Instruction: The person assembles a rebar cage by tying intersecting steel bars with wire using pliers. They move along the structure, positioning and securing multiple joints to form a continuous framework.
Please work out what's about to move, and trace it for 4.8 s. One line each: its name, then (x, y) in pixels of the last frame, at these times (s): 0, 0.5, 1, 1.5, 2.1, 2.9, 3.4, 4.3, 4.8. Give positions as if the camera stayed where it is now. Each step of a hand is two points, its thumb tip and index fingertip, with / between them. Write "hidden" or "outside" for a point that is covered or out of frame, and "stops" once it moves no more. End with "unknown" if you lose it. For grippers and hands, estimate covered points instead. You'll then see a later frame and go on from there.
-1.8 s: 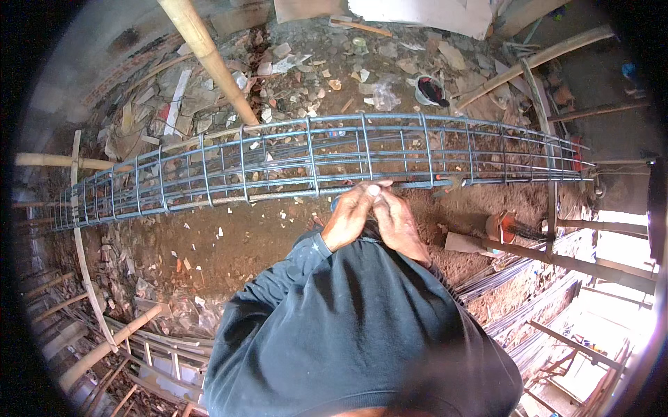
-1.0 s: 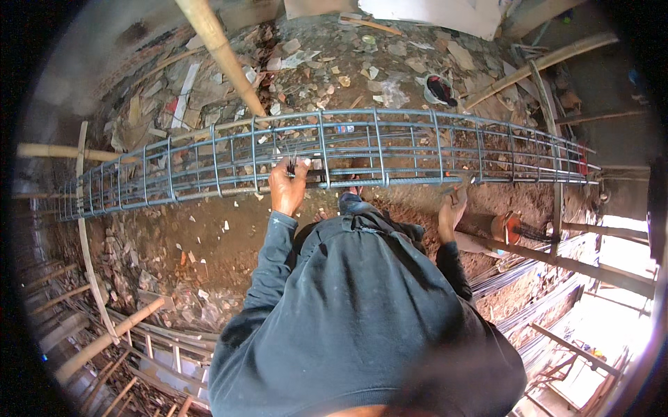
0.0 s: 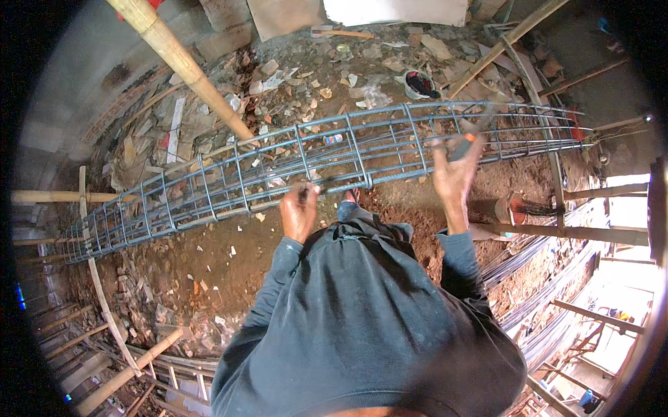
metal pliers with black and orange handles: (451, 144) (371, 137) (341, 132) (356, 128) (405, 178) (355, 187) (451, 164) (408, 172) (399, 184)
thin dark tie wire: (304, 194) (357, 197) (364, 194) (371, 200) (255, 197) (237, 247) (241, 232) hidden hidden
left hand: (318, 189)/(312, 187) (363, 200)/(362, 178) (367, 198)/(364, 177) (368, 204)/(371, 184) (267, 187)/(264, 186) (243, 235)/(241, 235) (250, 221)/(250, 222) (262, 203)/(267, 202) (263, 225)/(272, 224)
right hand: (439, 142)/(462, 129) (376, 157)/(380, 129) (367, 140)/(354, 130) (381, 135)/(379, 129) (401, 193)/(399, 193) (350, 207)/(352, 202) (436, 170)/(434, 164) (396, 172)/(400, 171) (401, 177)/(418, 160)

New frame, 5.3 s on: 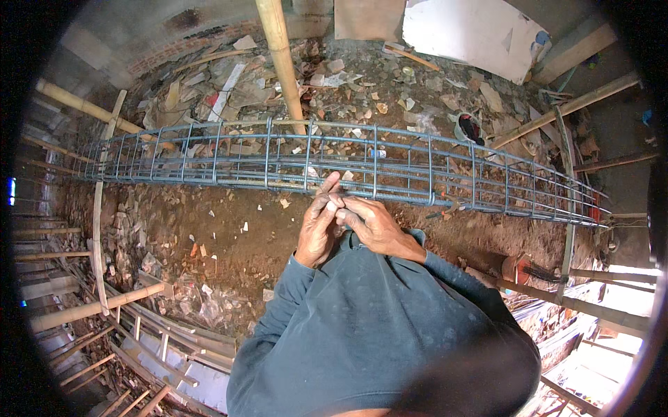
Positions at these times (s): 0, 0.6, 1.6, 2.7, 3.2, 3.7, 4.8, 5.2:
left hand: (334, 200)/(342, 200) (349, 170)/(348, 158) (352, 171)/(350, 165) (360, 151)/(348, 160) (360, 159)/(357, 162) (353, 143)/(348, 150) (362, 163)/(361, 164) (363, 166)/(363, 168)
right hand: (340, 214)/(335, 199) (451, 161)/(449, 146) (433, 153)/(431, 144) (371, 192)/(376, 187) (355, 184)/(358, 177) (357, 182)/(362, 175) (367, 148)/(369, 144) (383, 151)/(384, 146)

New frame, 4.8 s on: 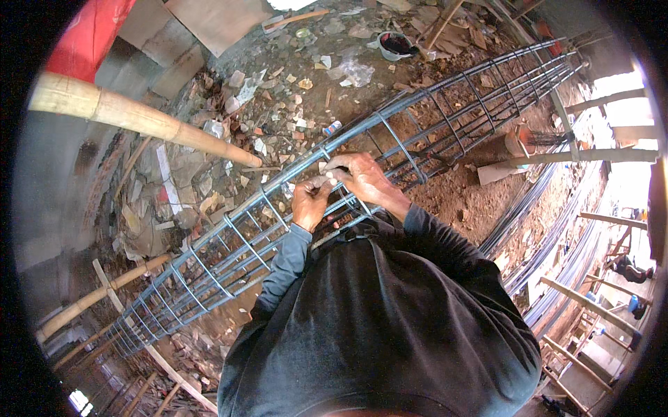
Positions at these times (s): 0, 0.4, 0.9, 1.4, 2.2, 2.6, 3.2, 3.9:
thin dark tie wire: (326, 179) (336, 183) (349, 188) (350, 188) (355, 184) (345, 181) (345, 180) (348, 186)
left hand: (333, 182)/(333, 181) (336, 185)/(338, 184) (341, 182)/(335, 188) (344, 182)/(335, 189) (350, 187)/(334, 189) (349, 187)/(335, 190) (350, 186)/(337, 190) (342, 199)/(332, 204)
right hand: (329, 174)/(327, 167) (347, 168)/(344, 161) (367, 183)/(363, 181) (353, 177)/(352, 179) (372, 179)/(367, 174) (350, 178)/(347, 175) (348, 171)/(346, 166) (350, 172)/(351, 172)

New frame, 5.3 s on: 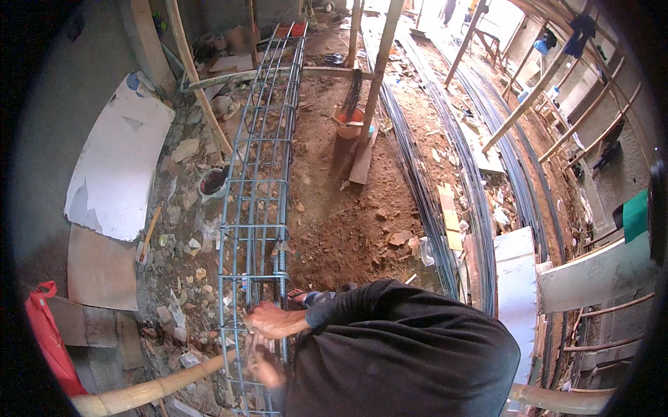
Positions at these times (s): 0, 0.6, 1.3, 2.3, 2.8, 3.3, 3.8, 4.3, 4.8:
metal pliers with black and orange handles: (271, 259) (271, 259) (271, 259) (271, 259) (284, 242) (235, 254) (236, 343) (235, 332) (235, 339)
left hand: (256, 346)/(251, 335) (242, 326)/(242, 323) (236, 302)/(236, 300) (240, 392)/(237, 390) outside outside outside stops
right hand: (257, 331)/(256, 324) (259, 336)/(261, 329) (262, 324)/(256, 324) (306, 228)/(308, 213) (305, 237)/(305, 225) (240, 216)/(246, 183) (251, 276)/(245, 282) (250, 268)/(240, 273) (246, 279)/(235, 282)

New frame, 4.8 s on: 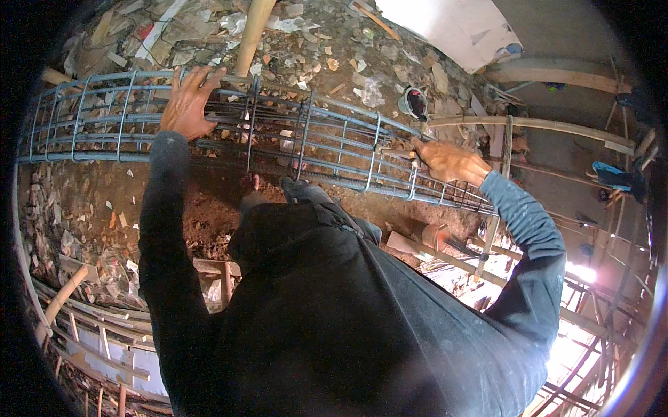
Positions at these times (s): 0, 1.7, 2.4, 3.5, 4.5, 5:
metal pliers with black and orange handles: (407, 152) (413, 163) (414, 152) (413, 162) (414, 180) (366, 201)
left hand: (210, 121)/(223, 68) (213, 121)/(223, 71) (216, 116)/(226, 67) (215, 113)/(226, 66) (214, 114)/(224, 65) (266, 143)/(262, 89)
right hand: (427, 169)/(421, 153) (429, 180)/(432, 182) (446, 156)/(442, 145) (436, 178)/(440, 182) (428, 207)/(428, 198) (363, 245)/(353, 218)

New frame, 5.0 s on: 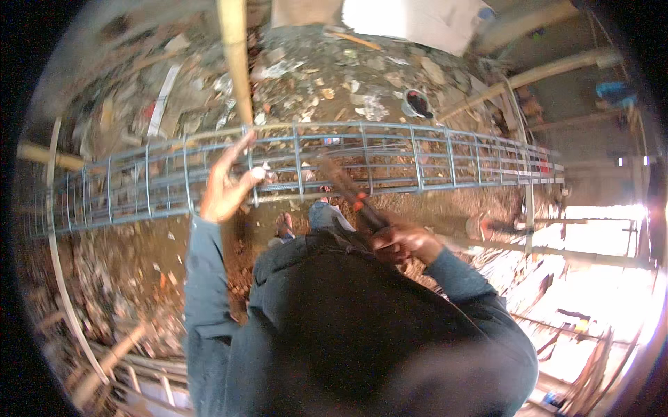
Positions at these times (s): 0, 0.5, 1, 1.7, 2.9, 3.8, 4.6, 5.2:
metal pliers with black and orange handles: (355, 198) (350, 201) (415, 216) (401, 198) (182, 323) (98, 321) (82, 252) (74, 329)
left hand: (261, 174)/(248, 134) (303, 158)/(305, 179) (362, 170)/(363, 177) (332, 219)/(339, 215) (175, 333)/(171, 324) (101, 332)/(98, 325) (91, 278)/(90, 274) (124, 359)/(128, 359)
right hand: (371, 241)/(359, 220) (362, 224)/(336, 209) (421, 243)/(401, 224) (375, 222)/(381, 218) (196, 316)/(178, 316) (101, 319)/(98, 313) (81, 261)/(84, 249) (77, 335)/(78, 331)

